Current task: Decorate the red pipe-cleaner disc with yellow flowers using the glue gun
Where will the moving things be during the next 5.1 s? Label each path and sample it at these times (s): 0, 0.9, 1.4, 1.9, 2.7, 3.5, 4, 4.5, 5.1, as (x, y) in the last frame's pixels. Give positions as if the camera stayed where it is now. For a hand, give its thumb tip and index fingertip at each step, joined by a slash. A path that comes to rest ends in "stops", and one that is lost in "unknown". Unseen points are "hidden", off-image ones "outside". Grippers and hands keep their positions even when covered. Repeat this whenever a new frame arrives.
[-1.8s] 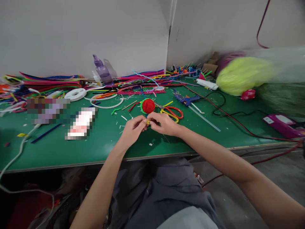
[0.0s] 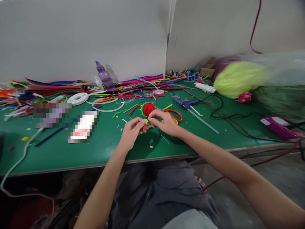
small yellow pipe-cleaner flower: (146, 122) (147, 124) (147, 121) (148, 123) (150, 123) (148, 127) (155, 119) (151, 113) (150, 114)
left hand: (147, 121)/(147, 127) (148, 123)/(143, 130) (146, 120)/(144, 127) (146, 122)/(145, 128) (148, 122)/(145, 129) (149, 129)/(148, 133) (158, 118)/(153, 123) (151, 113)/(150, 121) (152, 115)/(147, 123)
right hand: (149, 120)/(150, 121) (151, 126)/(151, 128) (150, 122)/(151, 125) (147, 123)/(151, 130) (149, 120)/(156, 129) (149, 129)/(156, 132) (155, 119)/(164, 124) (152, 114)/(156, 119) (151, 116)/(155, 121)

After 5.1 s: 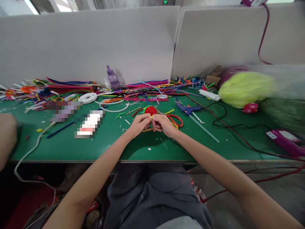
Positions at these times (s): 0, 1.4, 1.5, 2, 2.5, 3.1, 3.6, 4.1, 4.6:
left hand: (153, 118)/(148, 126) (154, 119)/(148, 124) (155, 119)/(148, 123) (151, 114)/(149, 119) (150, 115)/(148, 120) (152, 114)/(149, 121) (154, 115)/(149, 123) (152, 113)/(149, 121) (153, 115)/(151, 121)
right hand: (152, 119)/(155, 125) (152, 112)/(155, 119) (153, 112)/(155, 119) (152, 115)/(152, 121) (153, 117)/(150, 118) (153, 118)/(150, 116) (154, 118)/(150, 120) (153, 117)/(149, 115) (153, 119)/(152, 121)

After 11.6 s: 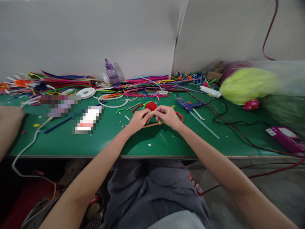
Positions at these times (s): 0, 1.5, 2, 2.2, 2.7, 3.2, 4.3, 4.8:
small yellow pipe-cleaner flower: (153, 114) (152, 116) (152, 115) (152, 114) (153, 114) (154, 115) (157, 115) (157, 138)
right hand: (153, 112)/(155, 115) (153, 117)/(156, 120) (153, 117)/(155, 123) (154, 116)/(156, 122) (155, 115)/(153, 117) (155, 114)/(159, 119) (155, 111)/(161, 116) (154, 111)/(158, 117)

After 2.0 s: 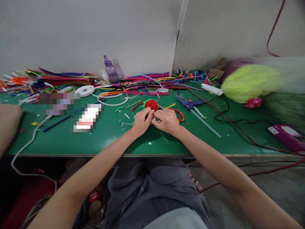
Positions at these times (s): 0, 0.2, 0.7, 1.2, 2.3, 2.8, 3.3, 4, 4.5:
small yellow pipe-cleaner flower: (153, 113) (153, 112) (153, 112) (155, 113) (158, 114) (157, 137) (157, 137) (159, 135) (161, 134)
left hand: (154, 110)/(149, 118) (153, 110)/(149, 118) (153, 108)/(150, 118) (155, 110)/(153, 118) (158, 114)/(154, 121) (153, 107)/(152, 114) (151, 156)/(154, 159) (161, 180)/(159, 180) (159, 142)/(157, 148)
right hand: (154, 115)/(156, 121) (154, 114)/(156, 120) (156, 113)/(154, 115) (155, 112)/(160, 117) (156, 109)/(162, 114) (155, 109)/(159, 115) (156, 109)/(156, 112) (156, 110)/(156, 113) (156, 107)/(155, 111)

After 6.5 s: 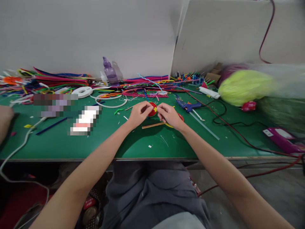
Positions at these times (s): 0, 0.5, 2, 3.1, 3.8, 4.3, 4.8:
small yellow pipe-cleaner flower: (155, 109) (155, 111) (156, 110) (156, 111) (155, 110) (156, 110) (154, 120)
left hand: (153, 107)/(151, 110) (155, 108)/(153, 114) (157, 111)/(154, 115) (154, 114)/(155, 112) (152, 108)/(153, 114) (156, 112)/(154, 115) (146, 103)/(145, 106)
right hand: (156, 108)/(158, 112) (156, 112)/(155, 113) (160, 111)/(156, 109) (158, 113)/(159, 117) (158, 113)/(159, 117) (158, 114)/(158, 118) (159, 113)/(157, 115)

